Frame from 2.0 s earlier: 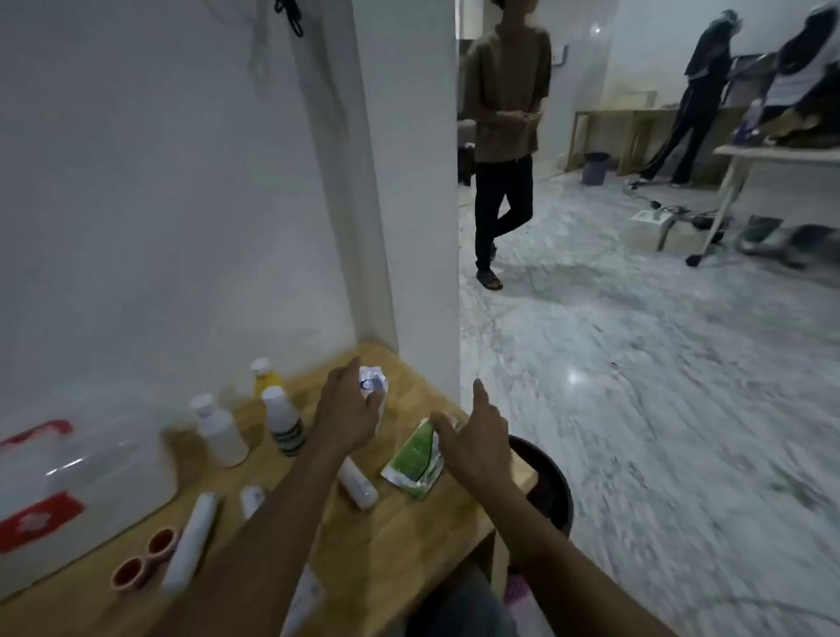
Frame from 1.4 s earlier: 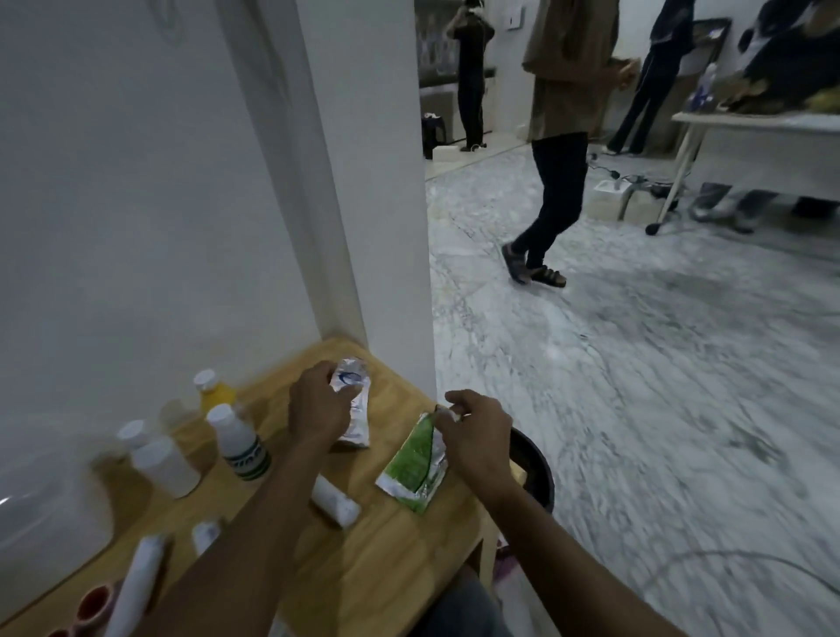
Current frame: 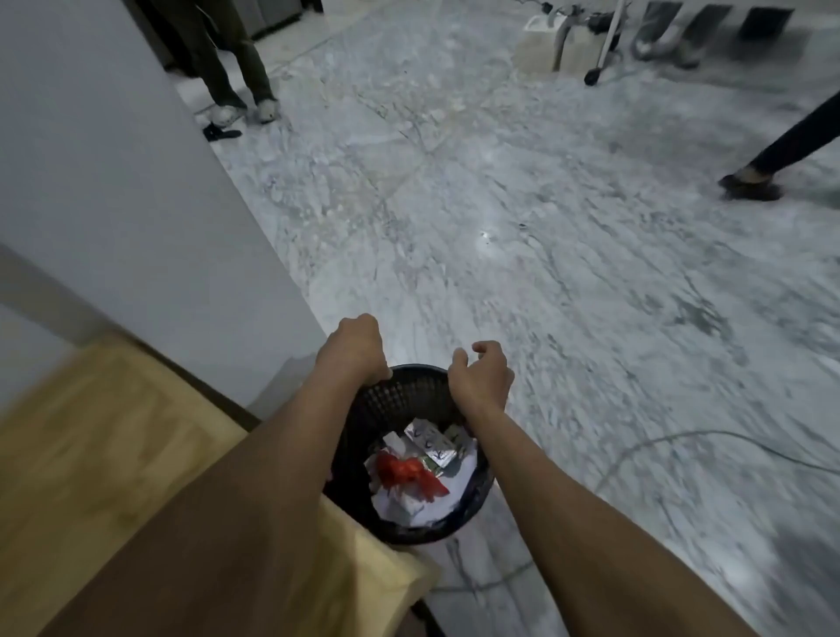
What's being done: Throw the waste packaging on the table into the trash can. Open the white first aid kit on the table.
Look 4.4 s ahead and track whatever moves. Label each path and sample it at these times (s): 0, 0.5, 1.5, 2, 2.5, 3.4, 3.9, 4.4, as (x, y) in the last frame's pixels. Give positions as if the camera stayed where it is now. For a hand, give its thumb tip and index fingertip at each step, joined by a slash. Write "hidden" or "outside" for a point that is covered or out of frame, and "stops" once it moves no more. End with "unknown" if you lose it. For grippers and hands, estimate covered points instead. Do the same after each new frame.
left hand: (389, 377)/(372, 344) (358, 365)/(324, 318) unknown
right hand: (468, 348)/(479, 344) (450, 337)/(463, 322) unknown

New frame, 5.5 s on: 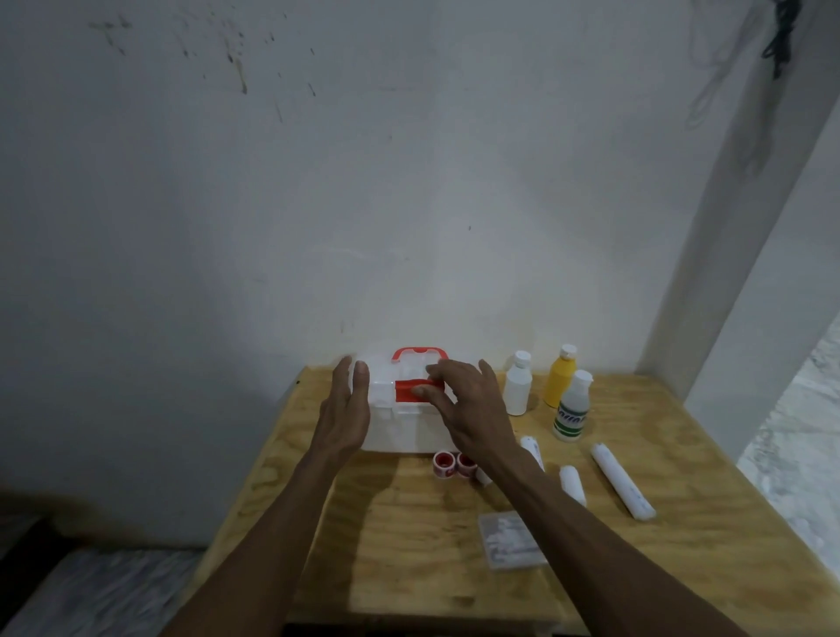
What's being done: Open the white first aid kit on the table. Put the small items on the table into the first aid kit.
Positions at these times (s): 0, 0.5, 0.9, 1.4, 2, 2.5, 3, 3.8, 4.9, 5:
clear first aid kit lid with red latch and handle: (416, 370) (412, 343) (406, 316) (419, 308) stops
clear flat case of cotton swabs: (518, 540) (518, 540) (518, 540) (518, 540) (518, 540) (518, 540) (520, 538) (461, 354) (451, 394) (449, 396)
left hand: (362, 364)/(352, 355) (363, 358)/(356, 355) (396, 361)/(364, 349) (397, 356)/(369, 342) (396, 357)/(370, 345) (397, 356)/(371, 349) (400, 353)/(378, 356) (394, 359)/(378, 352) (390, 364)/(383, 357) (390, 361)/(384, 356)
right hand: (420, 384)/(429, 382) (425, 316)/(435, 318) (421, 252)/(436, 255) (426, 244)/(444, 242) (440, 247)/(449, 237) (484, 308)/(487, 300) (508, 566)/(492, 507) (444, 326)/(469, 310) (447, 365)/(456, 369) (439, 351)/(455, 367)

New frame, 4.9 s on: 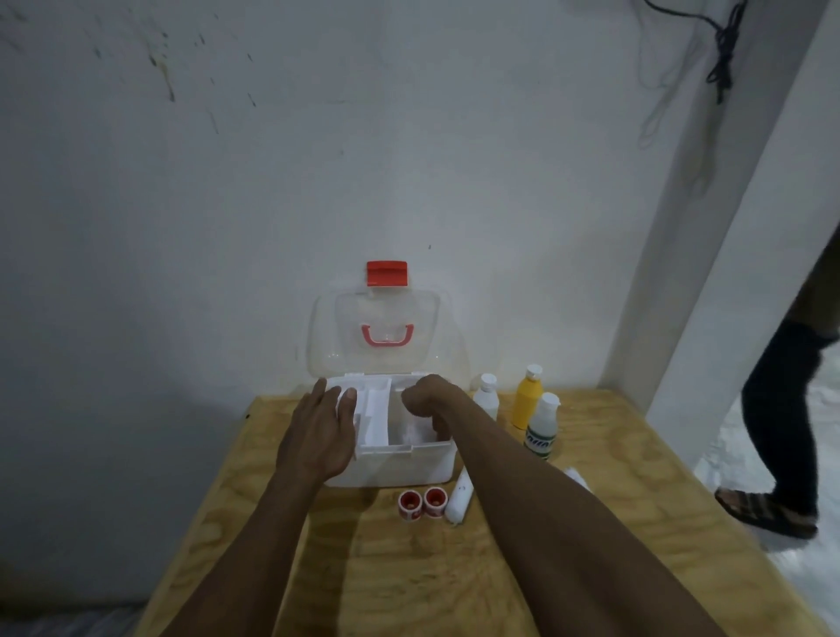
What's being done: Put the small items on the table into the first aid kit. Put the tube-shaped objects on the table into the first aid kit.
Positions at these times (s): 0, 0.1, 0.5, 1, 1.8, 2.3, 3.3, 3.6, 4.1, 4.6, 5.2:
red and white tape roll: (411, 503) (411, 503) (411, 503) (411, 503) (411, 503) (409, 504) (330, 388) (334, 399) (331, 406) stops
red and white tape roll: (436, 500) (436, 500) (436, 500) (436, 500) (436, 500) (431, 500) (353, 380) (350, 392) stops
left hand: (347, 397)/(341, 387) (348, 394)/(342, 387) (347, 393)/(343, 385) (346, 392)/(340, 386) (399, 495)/(395, 482) (415, 511)/(419, 498) (335, 386)/(328, 378) (334, 398)/(330, 390) (333, 395)/(325, 384) (468, 475)/(461, 457) (560, 504)/(544, 509)
right hand: (411, 393)/(420, 396) (402, 379)/(419, 394) (376, 366)/(389, 398) (377, 370)/(378, 401) (441, 493)/(439, 480) (428, 501)/(429, 501) (344, 380)/(348, 376) (342, 388)/(346, 383) (382, 369)/(379, 362) (534, 455)/(530, 448) (572, 470)/(585, 481)

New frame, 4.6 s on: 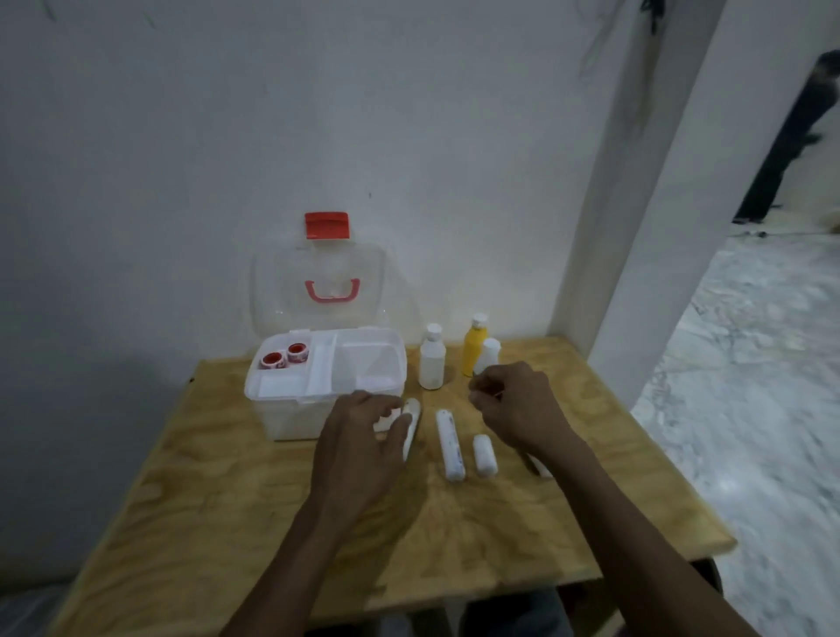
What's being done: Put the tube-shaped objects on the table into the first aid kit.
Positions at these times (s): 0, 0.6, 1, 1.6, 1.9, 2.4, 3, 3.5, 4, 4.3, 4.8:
short white bandage roll: (484, 454) (485, 439) (485, 428) (275, 353) (274, 365) (276, 373) (278, 382) stops
long white bandage roll: (541, 465) (523, 427) (519, 427) (339, 345) (315, 353) (315, 367) stops
long white bandage roll: (408, 428) (408, 428) (408, 428) (408, 428) (408, 428) (408, 428) (408, 428) (421, 424) (413, 404) (366, 338) (342, 370)
long white bandage roll: (450, 444) (450, 444) (450, 444) (450, 444) (450, 444) (450, 444) (450, 444) (452, 447) (437, 414) (395, 340) (375, 352)
left hand: (407, 416)/(401, 401) (499, 440)/(485, 445) (496, 428)/(485, 424) (297, 346)/(271, 342) (288, 360)/(272, 350) (289, 362)/(277, 357) (402, 378)/(389, 361) (414, 426)/(410, 427) (425, 421)/(405, 360) (373, 336)/(359, 289) (335, 349)/(347, 341)
right hand: (473, 395)/(470, 389) (512, 408)/(524, 418) (507, 411)/(520, 398) (327, 336)/(349, 305) (306, 344)/(321, 313) (311, 351)/(323, 348) (438, 377)/(439, 369) (439, 423)/(457, 414) (437, 408)/(433, 376) (394, 337)/(386, 290) (369, 344)/(365, 316)

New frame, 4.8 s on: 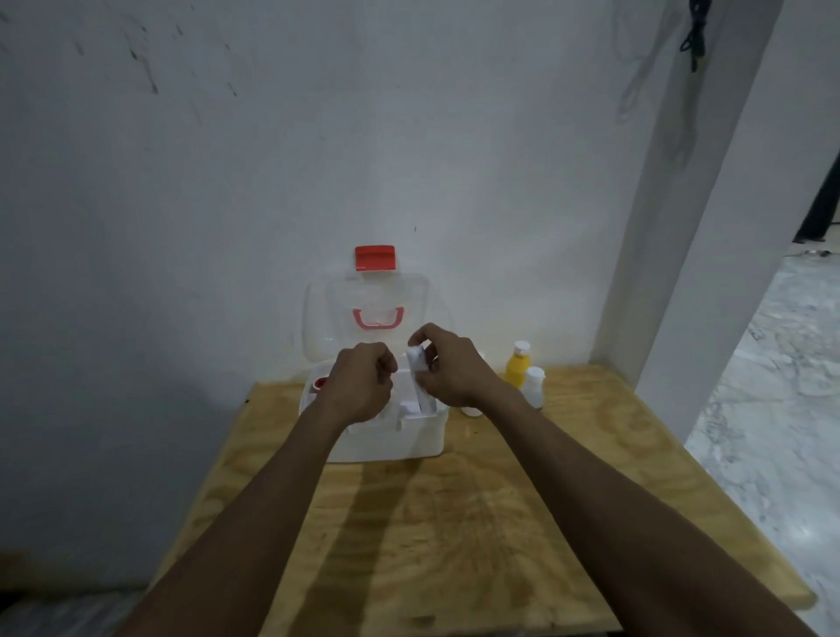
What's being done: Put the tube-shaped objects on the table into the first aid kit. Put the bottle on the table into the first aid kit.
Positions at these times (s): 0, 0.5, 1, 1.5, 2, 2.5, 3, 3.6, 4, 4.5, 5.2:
long white bandage roll: (421, 380) (415, 392) (409, 405) hidden hidden hidden hidden hidden hidden hidden hidden
plain white bottle: (475, 382) (475, 382) (475, 382) (475, 382) (475, 382) (475, 382) (485, 389) (416, 325) (394, 376) (405, 387) (396, 378)
white bottle with green label: (532, 389) (532, 389) (532, 389) (532, 389) (532, 389) (532, 389) (536, 402) (480, 330) (432, 369) (430, 387) (412, 388)
left hand: (384, 376)/(394, 368) (380, 381)/(385, 370) (375, 386)/(383, 379) (372, 386)/(382, 376) (375, 384)/(381, 372) (425, 373)/(420, 353) (486, 371)/(488, 351) (411, 302)/(408, 285) (402, 353)/(397, 335) (408, 371)/(405, 355) (393, 366)/(398, 347)
right hand: (416, 372)/(412, 345) (418, 393)/(410, 369) (405, 405)/(389, 388) (412, 402)/(399, 384) (424, 396)/(406, 376) (520, 370)/(531, 343) (530, 385)/(532, 365) (484, 311)/(488, 295) (426, 349)/(429, 333) (423, 376)/(425, 355) (406, 380)/(410, 361)

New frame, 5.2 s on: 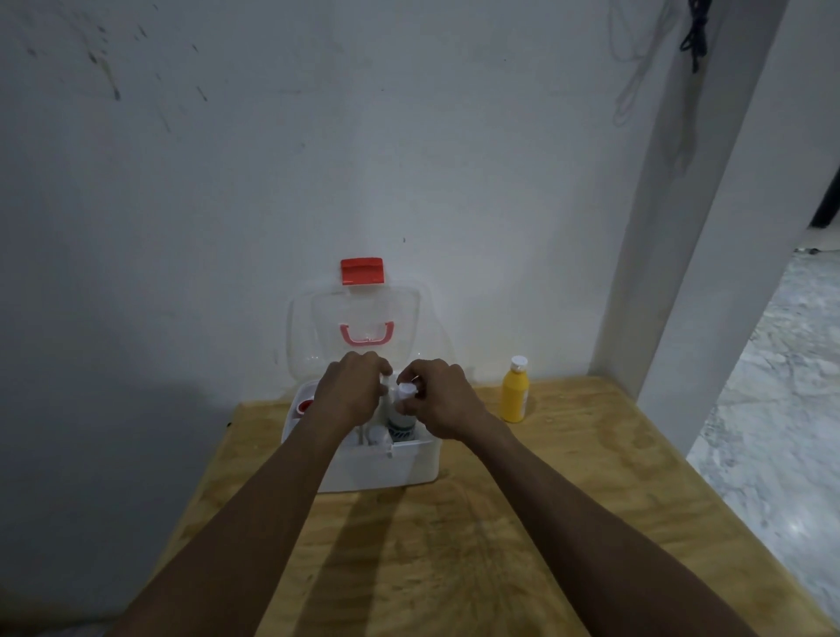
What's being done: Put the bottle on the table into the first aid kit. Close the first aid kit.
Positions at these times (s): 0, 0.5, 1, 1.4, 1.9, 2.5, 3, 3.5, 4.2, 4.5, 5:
yellow bottle with white cap: (514, 390) (514, 390) (511, 397) (509, 402) (481, 355) (413, 392) (413, 403) stops
left hand: (383, 387)/(388, 366) (376, 392)/(387, 368) (344, 389)/(334, 373) (341, 398)/(332, 386) stops
right hand: (396, 404)/(401, 382) (405, 421)/(390, 389) (473, 364)/(464, 336) (514, 384)/(507, 367) (496, 325)/(488, 313) (412, 372)/(408, 356) (413, 395)/(406, 377) (412, 404)/(402, 364) (432, 371)/(413, 338) (402, 309)/(400, 274) (369, 269)/(387, 259)

